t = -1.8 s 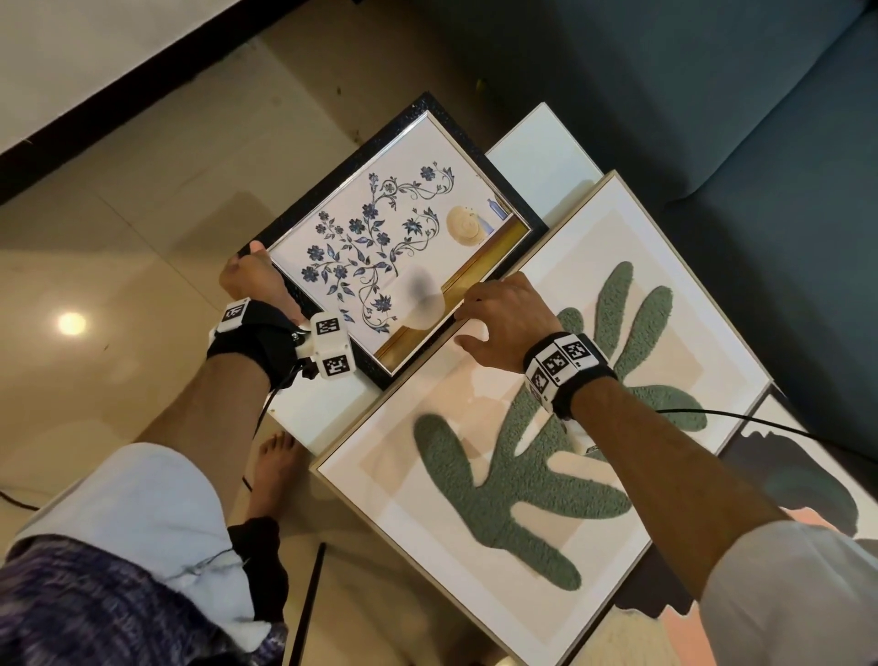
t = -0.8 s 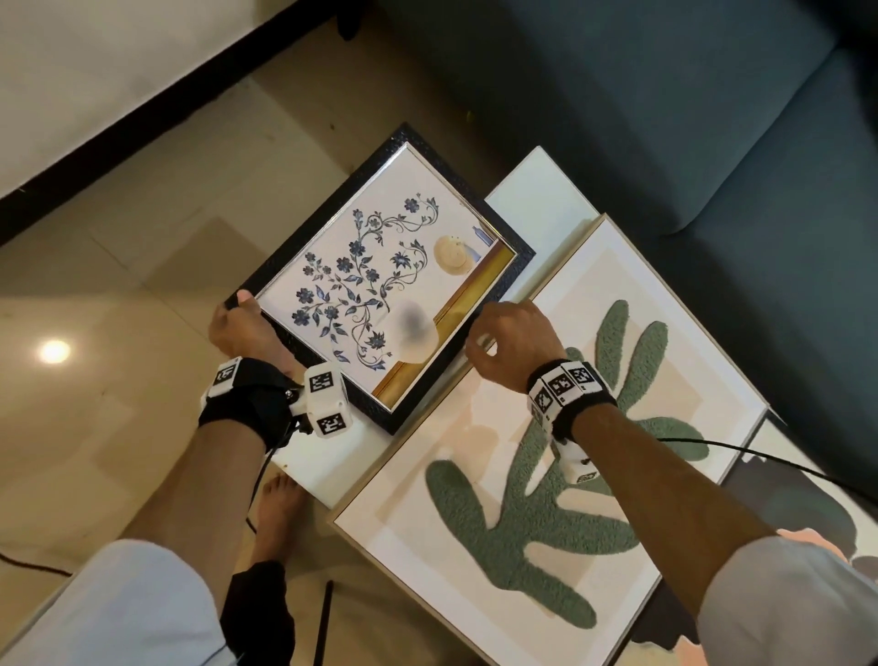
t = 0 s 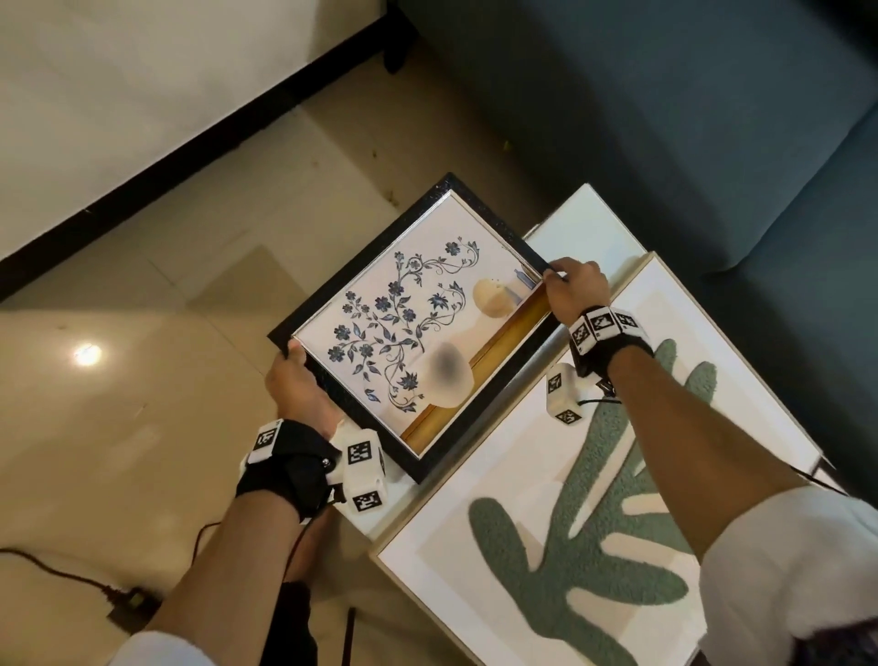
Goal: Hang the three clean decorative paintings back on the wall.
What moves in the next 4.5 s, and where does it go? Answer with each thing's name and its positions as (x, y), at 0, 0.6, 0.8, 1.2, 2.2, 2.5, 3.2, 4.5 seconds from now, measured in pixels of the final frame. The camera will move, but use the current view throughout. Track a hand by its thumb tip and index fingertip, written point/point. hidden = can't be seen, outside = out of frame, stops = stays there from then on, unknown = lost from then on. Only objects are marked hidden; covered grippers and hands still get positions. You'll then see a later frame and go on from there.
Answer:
black-framed flower vase painting: (423, 324) (409, 268) (451, 191) hidden hidden hidden hidden hidden
left hand: (297, 340)/(315, 342) (172, 260)/(206, 252) outside unknown
right hand: (547, 270)/(548, 265) (658, 223)/(633, 224) (856, 163)/(798, 163) unknown

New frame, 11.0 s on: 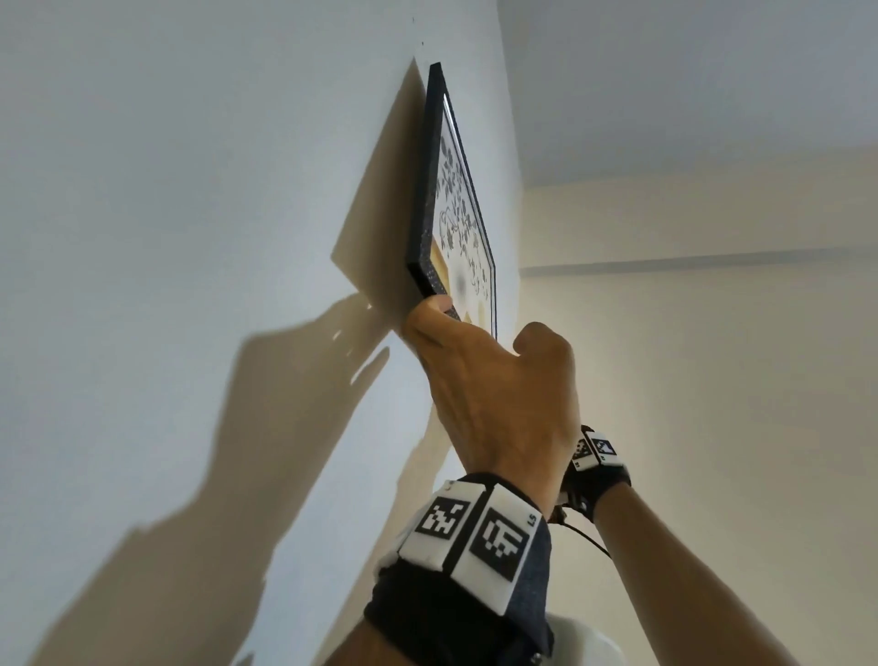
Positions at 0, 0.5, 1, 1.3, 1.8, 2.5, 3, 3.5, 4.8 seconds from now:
black-framed flower vase painting: (461, 231) (453, 241) (442, 247) (439, 244) (443, 236) (437, 244) (441, 244) (452, 249) hidden
left hand: (528, 328)/(465, 289) (477, 331)/(403, 293) (459, 354)/(378, 287) (443, 358)/(367, 293) (434, 364)/(355, 272) (420, 387)/(352, 267) (422, 378)/(353, 264) (443, 396)/(381, 288) unknown

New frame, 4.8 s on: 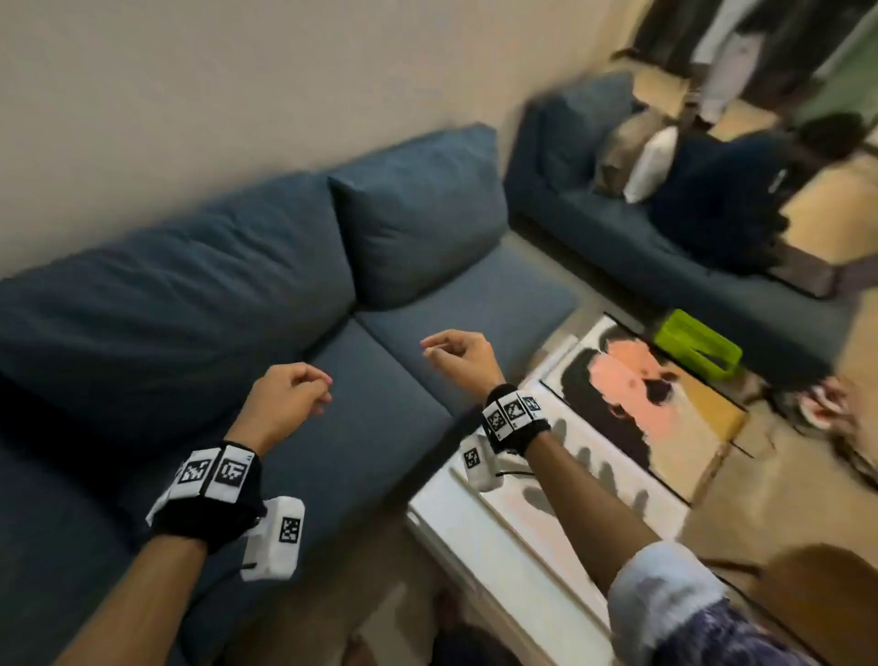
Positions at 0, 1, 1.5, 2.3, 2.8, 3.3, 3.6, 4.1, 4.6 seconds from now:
green leaf painting: (583, 488) (583, 488) (583, 488) (563, 496) (569, 498) (568, 498) (567, 497) (561, 495) (517, 459)
left hand: (323, 393)/(337, 395) (617, 549)/(621, 559) (623, 565)/(628, 572) (593, 586)/(576, 601) (595, 595)/(579, 607) (567, 601)/(567, 623) (567, 601)/(568, 621) (563, 610)/(574, 624) (556, 632)/(555, 640)
right hand: (434, 364)/(429, 360) (715, 591)/(700, 579) (722, 539)/(711, 533) (679, 506)/(676, 512) (684, 505)/(679, 516) (684, 503)/(679, 513) (656, 484)/(655, 491) (652, 476)/(646, 475) (635, 427)/(623, 423)

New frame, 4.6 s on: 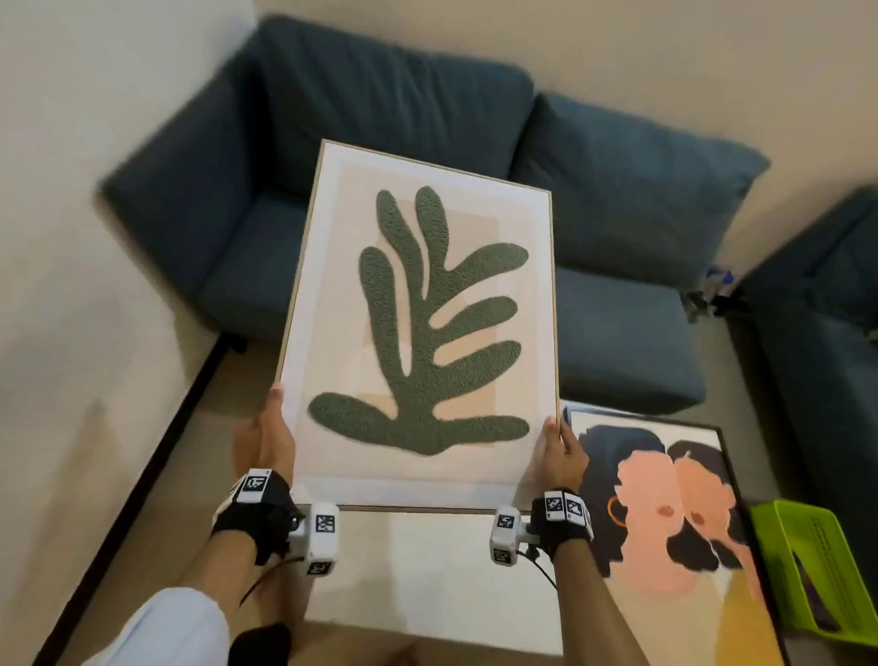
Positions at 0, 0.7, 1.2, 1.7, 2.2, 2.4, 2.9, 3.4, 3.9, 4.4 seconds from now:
green leaf painting: (425, 330) outside hidden hidden hidden hidden hidden hidden hidden hidden
left hand: (274, 377)/(283, 413) outside unknown
right hand: (552, 413)/(551, 411) outside outside unknown

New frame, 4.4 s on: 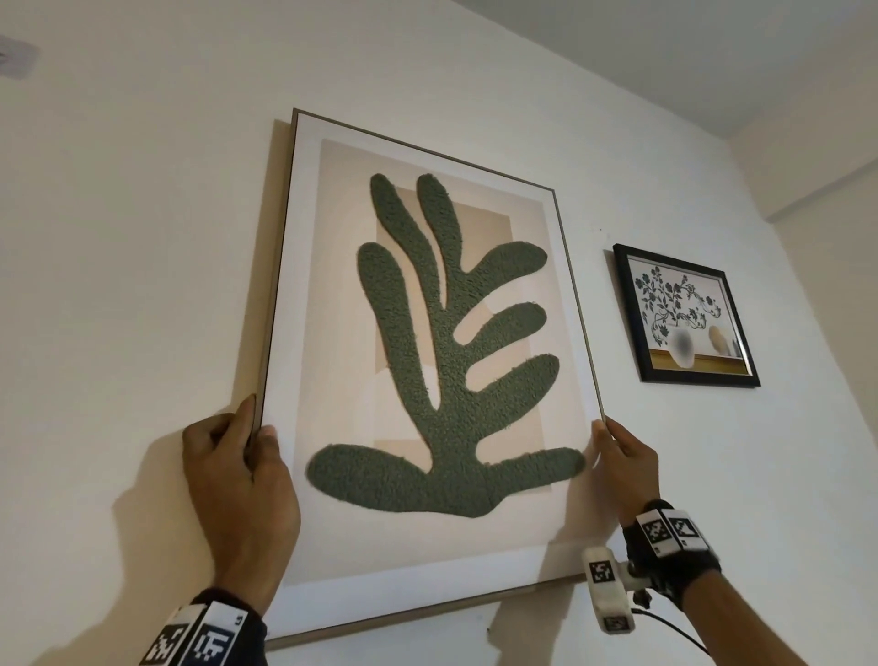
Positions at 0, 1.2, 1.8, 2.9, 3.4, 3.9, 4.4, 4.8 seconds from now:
left hand: (261, 432)/(248, 400) (276, 430)/(259, 400) (274, 433)/(274, 411) (286, 430)/(265, 401) (276, 497)/(256, 462) outside/(296, 664) unknown
right hand: (600, 427)/(597, 419) (602, 430)/(602, 421) (601, 437)/(606, 441) (610, 442)/(608, 434) (622, 468)/(619, 457) (699, 626)/(687, 616) unknown

